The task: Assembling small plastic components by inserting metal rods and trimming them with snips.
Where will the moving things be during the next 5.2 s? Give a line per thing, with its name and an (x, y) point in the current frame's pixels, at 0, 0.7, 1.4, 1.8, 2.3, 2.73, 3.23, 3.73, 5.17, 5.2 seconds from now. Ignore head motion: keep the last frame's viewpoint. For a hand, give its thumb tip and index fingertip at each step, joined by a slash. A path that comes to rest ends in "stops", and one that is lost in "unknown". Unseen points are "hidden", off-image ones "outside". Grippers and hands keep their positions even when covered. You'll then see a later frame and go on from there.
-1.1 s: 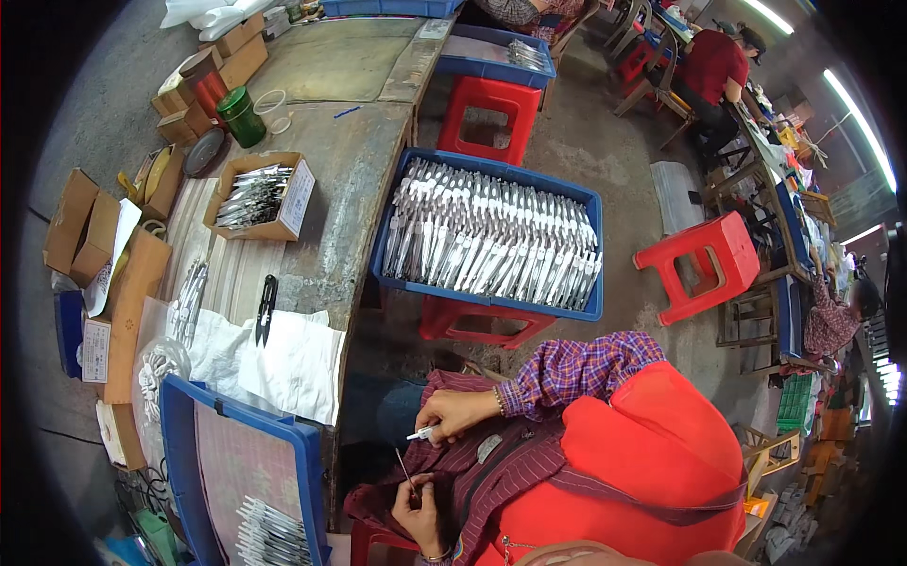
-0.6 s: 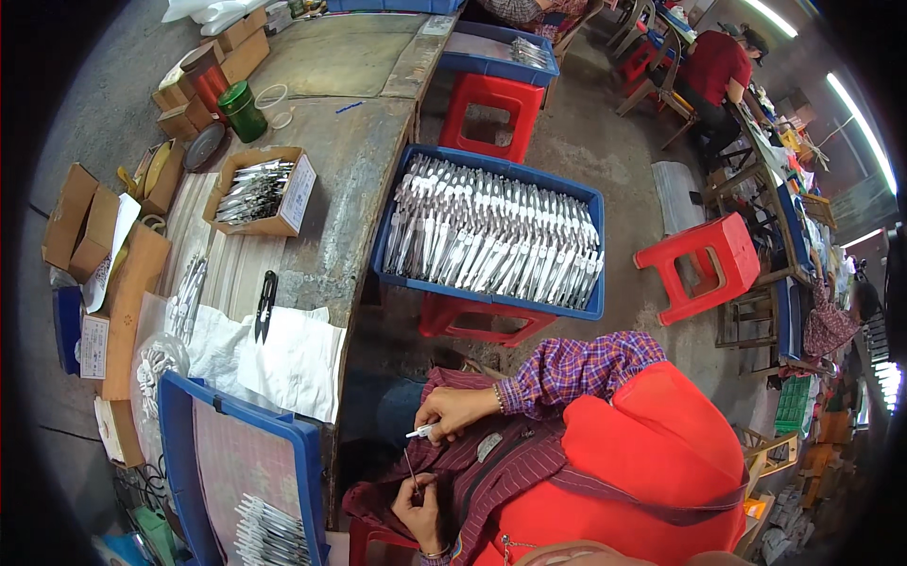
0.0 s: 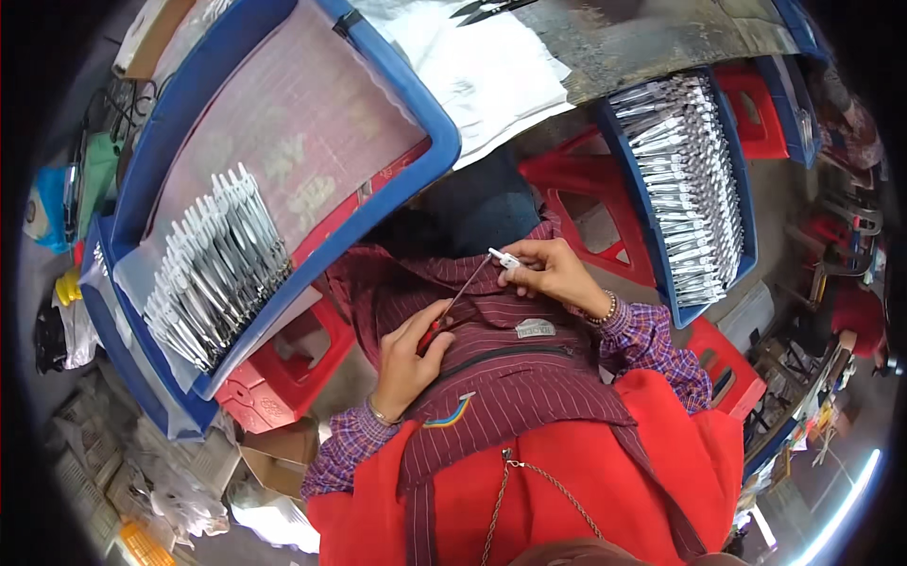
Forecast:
red-handled screwdriver: (445, 311) (449, 323) (450, 325) (447, 329) (446, 331) (449, 319) (444, 325) (446, 326) (445, 314) (445, 308)
left hand: (450, 335)/(447, 302) (449, 346)/(448, 315) (446, 345)/(447, 316) (445, 348)/(448, 321) (423, 328)/(451, 326) (441, 332)/(450, 310) (439, 339)/(447, 314) (442, 339)/(450, 313) (450, 331)/(446, 307) (450, 330)/(446, 306)

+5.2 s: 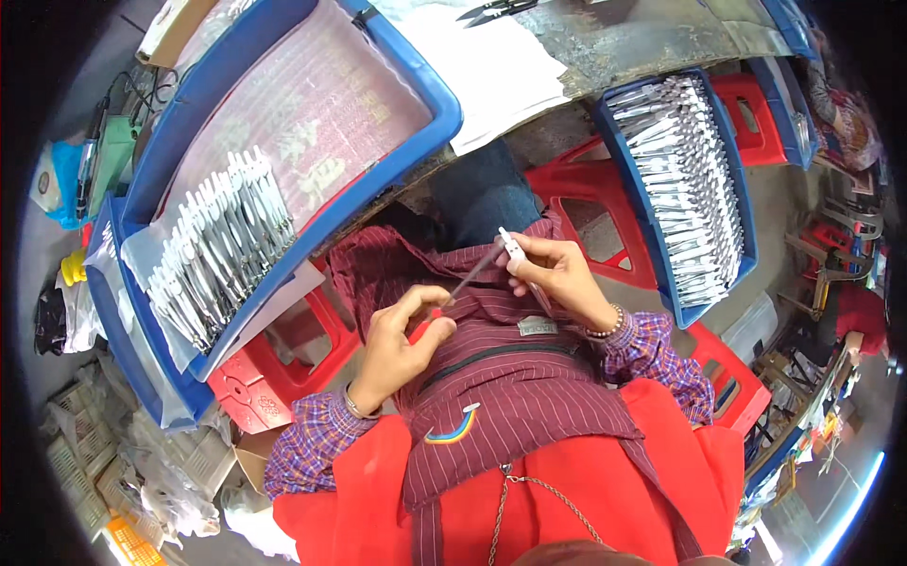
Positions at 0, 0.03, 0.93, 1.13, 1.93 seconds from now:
red-handled screwdriver: (446, 301) (446, 295) (488, 262) (481, 264) (490, 255)
left hand: (451, 319)/(447, 294) (451, 318)/(447, 294) (501, 289)/(491, 265) (499, 294)/(488, 271) (512, 293)/(498, 265)
right hand: (512, 265)/(500, 237) (514, 264)/(501, 236) (510, 277)/(500, 254) (504, 286)/(495, 258) (516, 261)/(510, 264)

